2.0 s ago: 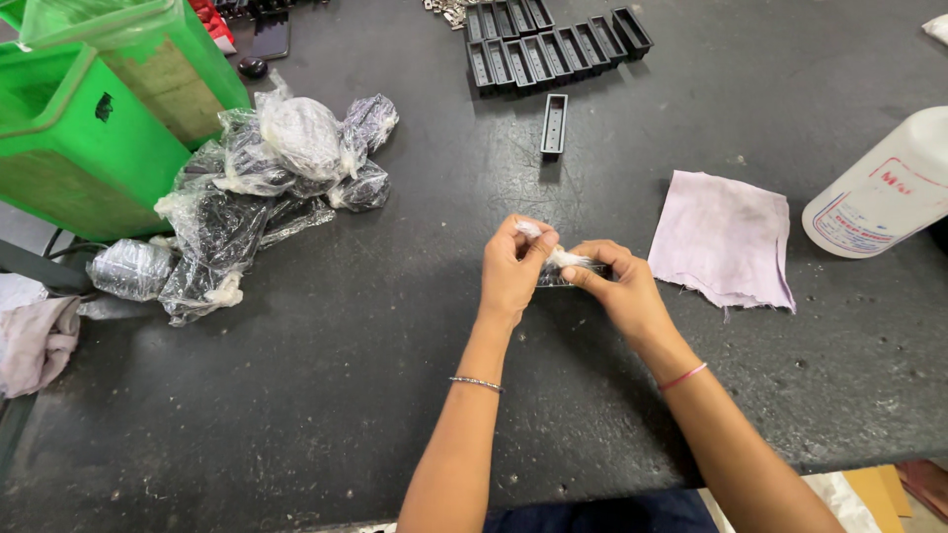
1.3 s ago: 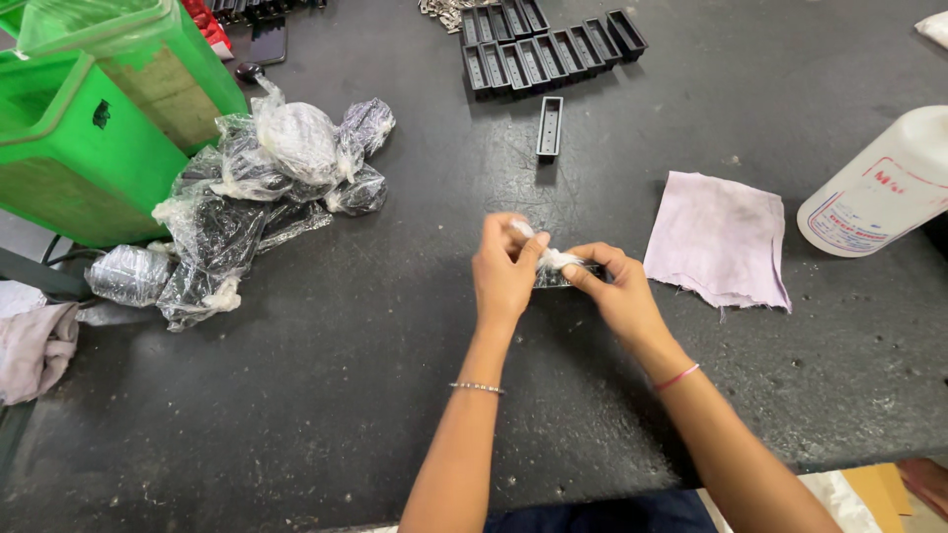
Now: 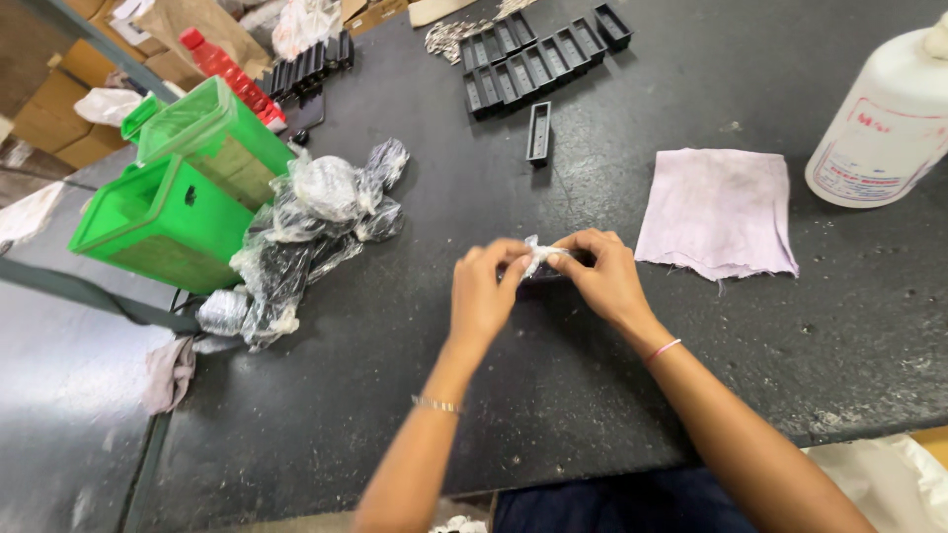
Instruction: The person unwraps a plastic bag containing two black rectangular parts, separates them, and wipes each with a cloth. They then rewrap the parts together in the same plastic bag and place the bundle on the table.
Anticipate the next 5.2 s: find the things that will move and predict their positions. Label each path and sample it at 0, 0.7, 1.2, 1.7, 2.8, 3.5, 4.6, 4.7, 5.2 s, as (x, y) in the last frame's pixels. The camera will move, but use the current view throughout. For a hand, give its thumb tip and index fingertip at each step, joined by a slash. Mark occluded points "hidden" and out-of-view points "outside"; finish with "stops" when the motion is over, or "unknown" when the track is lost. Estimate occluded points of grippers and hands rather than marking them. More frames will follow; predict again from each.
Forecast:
clear plastic bag: (542, 265) (535, 273) (538, 280) (547, 271) (548, 269) (546, 273) (553, 251) (568, 241) (564, 246)
left hand: (530, 260)/(532, 251) (540, 264)/(535, 249) (545, 268)/(539, 259) (545, 269)/(541, 257) (542, 261)/(538, 249) (543, 279)/(534, 258) (482, 223)/(490, 220) (539, 237)/(532, 227) (526, 228)/(530, 227)
right hand: (554, 261)/(557, 251) (553, 260)/(556, 250) (558, 255)/(558, 249) (557, 248)/(559, 249) (558, 250)/(559, 250) (558, 249)/(564, 254) (581, 235)/(576, 233) (593, 227)/(587, 226) (587, 242)/(584, 239)

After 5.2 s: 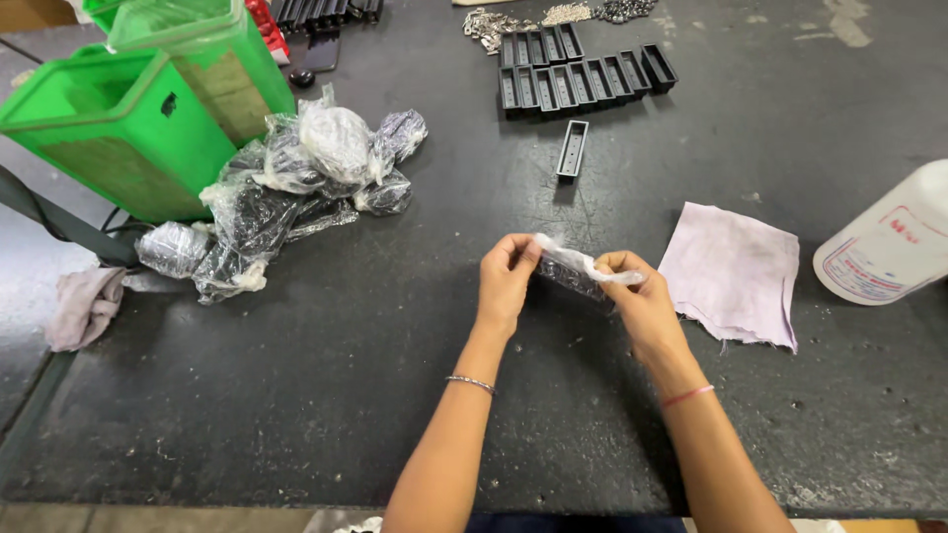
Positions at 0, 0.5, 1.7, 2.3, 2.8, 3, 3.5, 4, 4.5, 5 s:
clear plastic bag: (573, 271) (588, 290) (587, 304) (573, 292) (571, 285) (559, 275) (552, 232) (555, 242) (570, 206) (577, 218)
left hand: (540, 243)/(542, 243) (572, 256)/(561, 247) (544, 236)/(547, 232) (535, 230)/(538, 228) (513, 225)/(525, 226) (512, 221)/(515, 218) (497, 215)/(489, 213) (525, 215)/(517, 211) (488, 213)/(494, 209) (513, 215)/(522, 205)
right hand: (598, 273)/(596, 269) (598, 274)/(597, 272) (600, 258)/(590, 249) (600, 222)/(594, 214) (643, 218)/(627, 227) (612, 218)/(600, 224) (625, 169)/(625, 172) (555, 228)/(547, 221) (582, 247)/(550, 159) (565, 229)/(569, 196)

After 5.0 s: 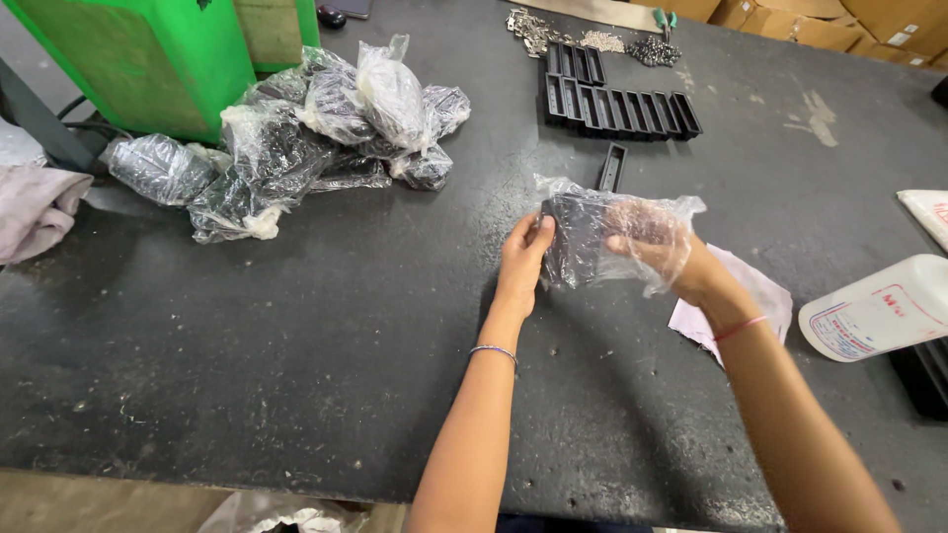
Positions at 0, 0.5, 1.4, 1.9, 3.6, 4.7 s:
clear plastic bag: (615, 237) (605, 272) (584, 281) outside hidden hidden
black rectangular part: (575, 222) (580, 256) (614, 264) stops
black rectangular part: (572, 258) (572, 293) (629, 291) stops
knotted clear bag of black parts: (271, 148) (271, 148) (271, 148) (271, 148) (271, 148) (356, 222)
left hand: (550, 221)/(553, 213) (557, 229)/(571, 226) (561, 215)/(563, 224) outside/(830, 528) unknown
right hand: (612, 245)/(611, 215) (591, 267)/(596, 240) (598, 348)/(620, 267) outside (542, 449)/(516, 428) (589, 406)/(580, 405)

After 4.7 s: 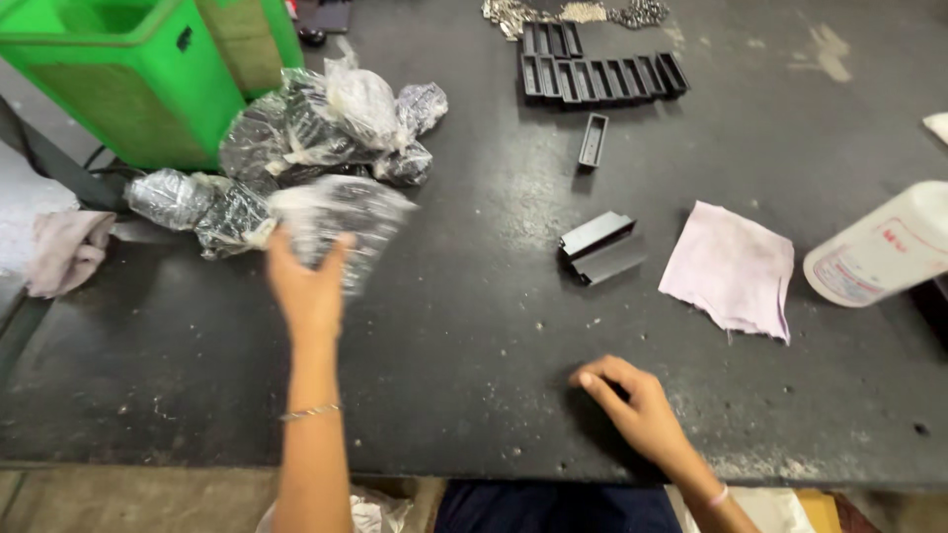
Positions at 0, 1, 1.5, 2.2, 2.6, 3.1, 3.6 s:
knotted clear bag of black parts: (341, 225) (520, 299) (529, 310) (531, 309) (518, 302) (521, 333) (528, 325)
left hand: (353, 239)/(308, 223) (519, 292)/(509, 274) (519, 300)/(515, 290) (523, 299)/(521, 291) (503, 283)/(508, 277) (509, 281)/(511, 276) (502, 281)/(492, 280)
right hand: (586, 377)/(579, 377) (538, 299)/(549, 276) (535, 306)/(536, 286) (532, 307)/(539, 292) (537, 302)/(541, 291) (533, 311)/(525, 292) (561, 291)/(558, 279)

